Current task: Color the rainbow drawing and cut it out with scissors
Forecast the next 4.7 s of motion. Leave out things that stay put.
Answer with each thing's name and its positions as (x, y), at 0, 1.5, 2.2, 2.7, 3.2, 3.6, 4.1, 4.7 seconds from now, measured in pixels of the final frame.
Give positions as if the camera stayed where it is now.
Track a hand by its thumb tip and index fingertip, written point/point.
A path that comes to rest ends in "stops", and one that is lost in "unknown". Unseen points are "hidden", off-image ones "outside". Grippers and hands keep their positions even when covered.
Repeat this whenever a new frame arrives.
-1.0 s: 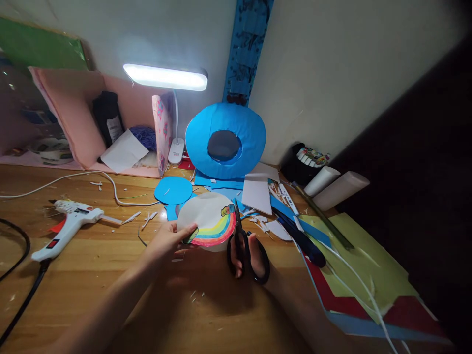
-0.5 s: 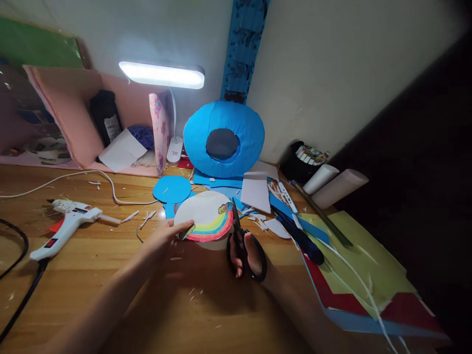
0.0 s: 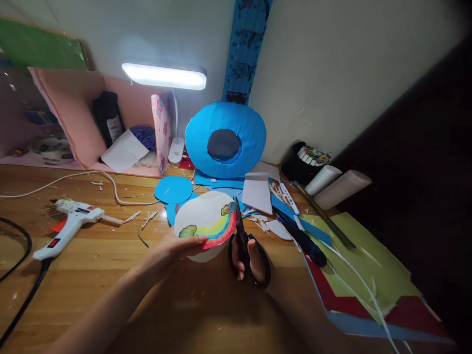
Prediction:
black scissors: (243, 243) (232, 252) (231, 251) (232, 251) (235, 250) (234, 251) (230, 254) (229, 254)
rainbow drawing on round white paper: (206, 220) (195, 197) (199, 199) (199, 200) (200, 202) (199, 198) (203, 202) (204, 203)
left hand: (210, 237)/(207, 223) (197, 213)/(193, 215) (197, 217)/(194, 217) (198, 217)/(194, 220) (200, 220)/(197, 222) (197, 217)/(194, 219) stops
right hand: (252, 241)/(235, 261) (239, 255)/(225, 266) (248, 252)/(222, 268) (248, 253)/(225, 269) (247, 254)/(227, 267) (246, 257)/(227, 269) (248, 254)/(222, 272) (243, 256)/(224, 276)

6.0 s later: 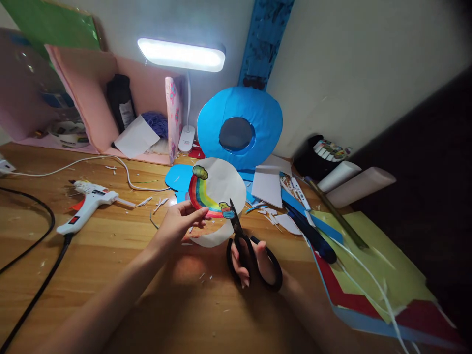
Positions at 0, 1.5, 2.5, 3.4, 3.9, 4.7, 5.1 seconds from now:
black scissors: (241, 240) (237, 244) (237, 244) (237, 245) stops
rainbow drawing on round white paper: (216, 191) (218, 193) (218, 193) (219, 196) (219, 197) (232, 206) (233, 206)
left hand: (212, 208)/(207, 212) (209, 205)/(206, 208) (213, 207)/(207, 212) (209, 203)/(205, 209) (222, 214)/(217, 218) (225, 220)/(216, 223) (225, 223)/(217, 226)
right hand: (264, 243)/(234, 259) (256, 248)/(230, 264) (258, 250)/(230, 264) (252, 252)/(233, 264) (255, 249)/(228, 268) (254, 241)/(225, 268) (258, 247)/(226, 272)

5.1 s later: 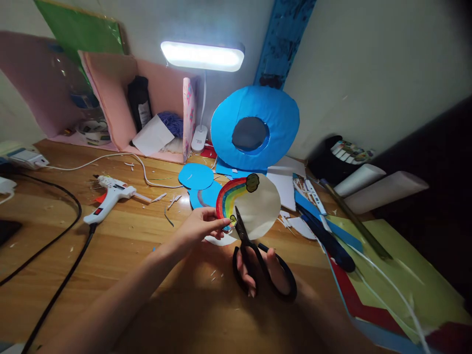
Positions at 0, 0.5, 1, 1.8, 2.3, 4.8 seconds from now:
black scissors: (248, 246) (249, 247) (249, 246) (248, 247) (250, 249) (249, 257)
rainbow drawing on round white paper: (248, 206) (249, 206) (251, 208) (255, 213) (255, 220) (247, 213)
left hand: (240, 222)/(230, 224) (237, 220)/(228, 224) (233, 214)/(226, 221) (236, 214)/(224, 224) (225, 213)/(214, 227) (237, 214)/(226, 230)
right hand: (273, 247)/(238, 270) (272, 250)/(242, 268) (269, 251)/(244, 267) (271, 255)/(243, 268) (275, 256)/(249, 273) (277, 265)/(234, 278)

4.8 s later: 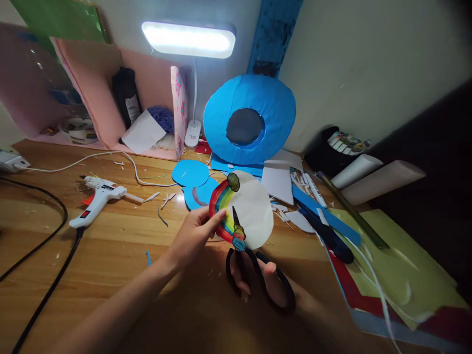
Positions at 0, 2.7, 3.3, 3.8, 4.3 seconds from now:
right hand: (275, 263)/(232, 278) (262, 256)/(236, 278) (265, 257)/(238, 272) (265, 259)/(239, 273) (268, 265)/(238, 281)

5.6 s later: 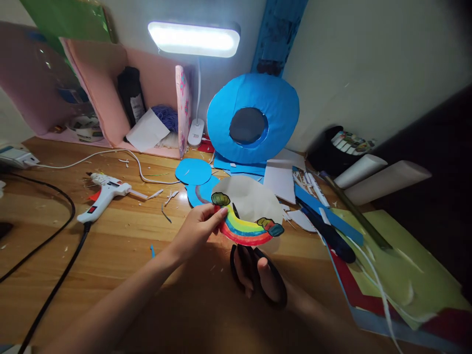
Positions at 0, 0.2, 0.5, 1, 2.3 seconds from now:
left hand: (232, 209)/(221, 228) (231, 208)/(220, 227) (225, 203)/(218, 221) (222, 203)/(215, 220) (227, 207)/(219, 223)

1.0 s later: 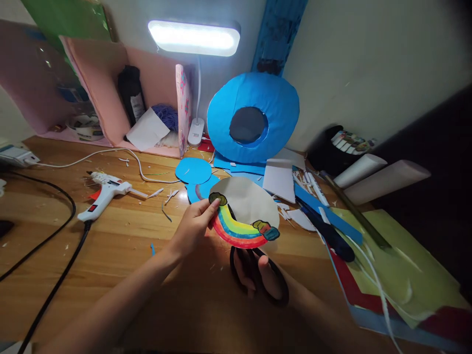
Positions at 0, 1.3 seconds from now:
right hand: (269, 259)/(248, 283) (260, 262)/(248, 283)

